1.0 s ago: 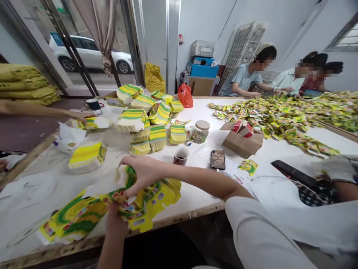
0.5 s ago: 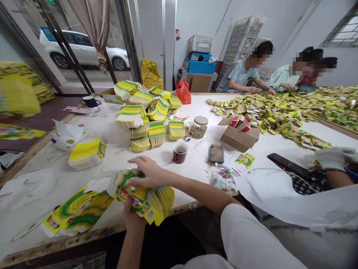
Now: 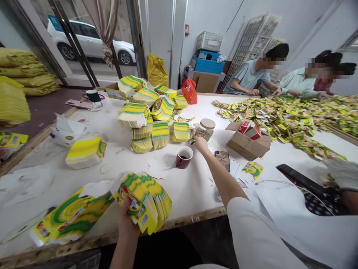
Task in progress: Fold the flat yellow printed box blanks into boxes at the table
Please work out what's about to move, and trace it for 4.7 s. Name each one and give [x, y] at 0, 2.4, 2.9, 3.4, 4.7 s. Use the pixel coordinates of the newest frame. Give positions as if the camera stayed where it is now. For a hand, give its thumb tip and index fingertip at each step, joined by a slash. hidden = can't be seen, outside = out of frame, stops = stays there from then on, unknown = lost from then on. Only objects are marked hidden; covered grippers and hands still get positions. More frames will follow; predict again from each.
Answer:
stack of yellow box blanks: [143, 200] hidden hidden [124, 216] [134, 213]
dark red mug: [184, 157] [184, 157] [184, 157] [184, 157] [209, 149]
single yellow printed box blank: [185, 119] [186, 106] [144, 159] hidden hidden
right hand: [191, 141]/[193, 138] [189, 104]/[188, 99] [157, 169]/[157, 155] [167, 207]/[167, 203] [207, 149]/[203, 150]

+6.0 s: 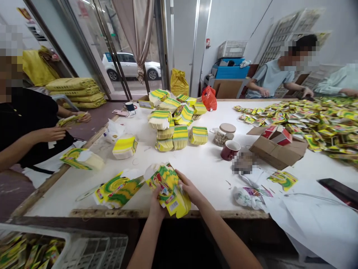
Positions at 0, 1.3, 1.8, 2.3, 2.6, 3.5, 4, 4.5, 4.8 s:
stack of yellow box blanks: [168, 190] [186, 162] [182, 164] [185, 162] stops
right hand: [177, 182]/[173, 171] [196, 168]/[189, 167] [192, 167]/[188, 165] [203, 166]/[199, 164] [212, 168]/[209, 170] [206, 171]/[206, 182] [182, 183]/[190, 192] stops

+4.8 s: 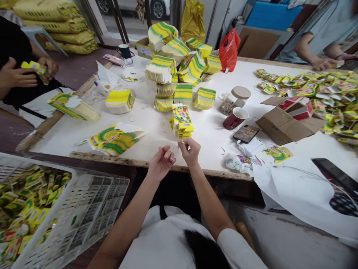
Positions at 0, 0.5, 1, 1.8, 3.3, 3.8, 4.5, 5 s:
left hand: [163, 144]/[168, 148] [174, 149]/[175, 147] [171, 145]/[170, 147] [170, 147]/[171, 148] unknown
right hand: [179, 140]/[184, 150] [175, 143]/[182, 151] [172, 143]/[176, 142] [169, 160]/[165, 151] [258, 157]/[250, 153] [241, 156]/[236, 150] [235, 153]/[231, 151] [219, 152]/[216, 150]

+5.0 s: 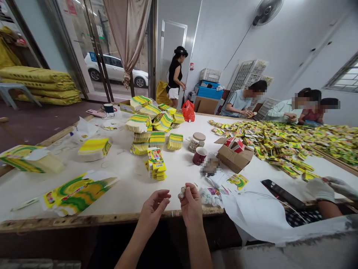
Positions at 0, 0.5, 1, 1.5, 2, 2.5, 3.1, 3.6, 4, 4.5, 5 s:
left hand: [168, 199]/[168, 194] [163, 199]/[161, 197] [162, 199]/[158, 196] [159, 198]/[157, 196] [159, 201]/[159, 203] [152, 196]/[152, 209] [151, 196]/[155, 200] [152, 197]/[156, 198] [152, 196]/[156, 197] [152, 196]/[157, 198] [153, 196]/[157, 202]
right hand: [187, 188]/[185, 187] [167, 196]/[166, 193] [165, 198]/[163, 191] [158, 210]/[156, 191] [154, 220]/[153, 188] [149, 224]/[150, 190] [150, 225]/[153, 189] [149, 223]/[153, 192] [151, 221]/[152, 193] [151, 220]/[151, 194] [152, 218]/[151, 196]

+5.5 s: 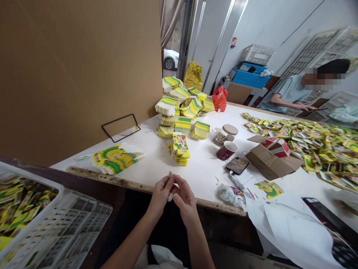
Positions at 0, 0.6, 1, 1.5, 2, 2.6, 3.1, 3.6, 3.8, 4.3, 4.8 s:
left hand: [176, 176]/[177, 184] [176, 176]/[176, 184] [177, 177]/[177, 183] [177, 178]/[178, 183] [172, 181]/[171, 180] [168, 177]/[171, 182] [167, 177]/[170, 180] unknown
right hand: [175, 195]/[174, 176] [175, 194]/[174, 177] [176, 193]/[174, 177] [176, 194]/[176, 178] [171, 195]/[171, 179] [169, 191]/[168, 179] [168, 188]/[167, 178] stops

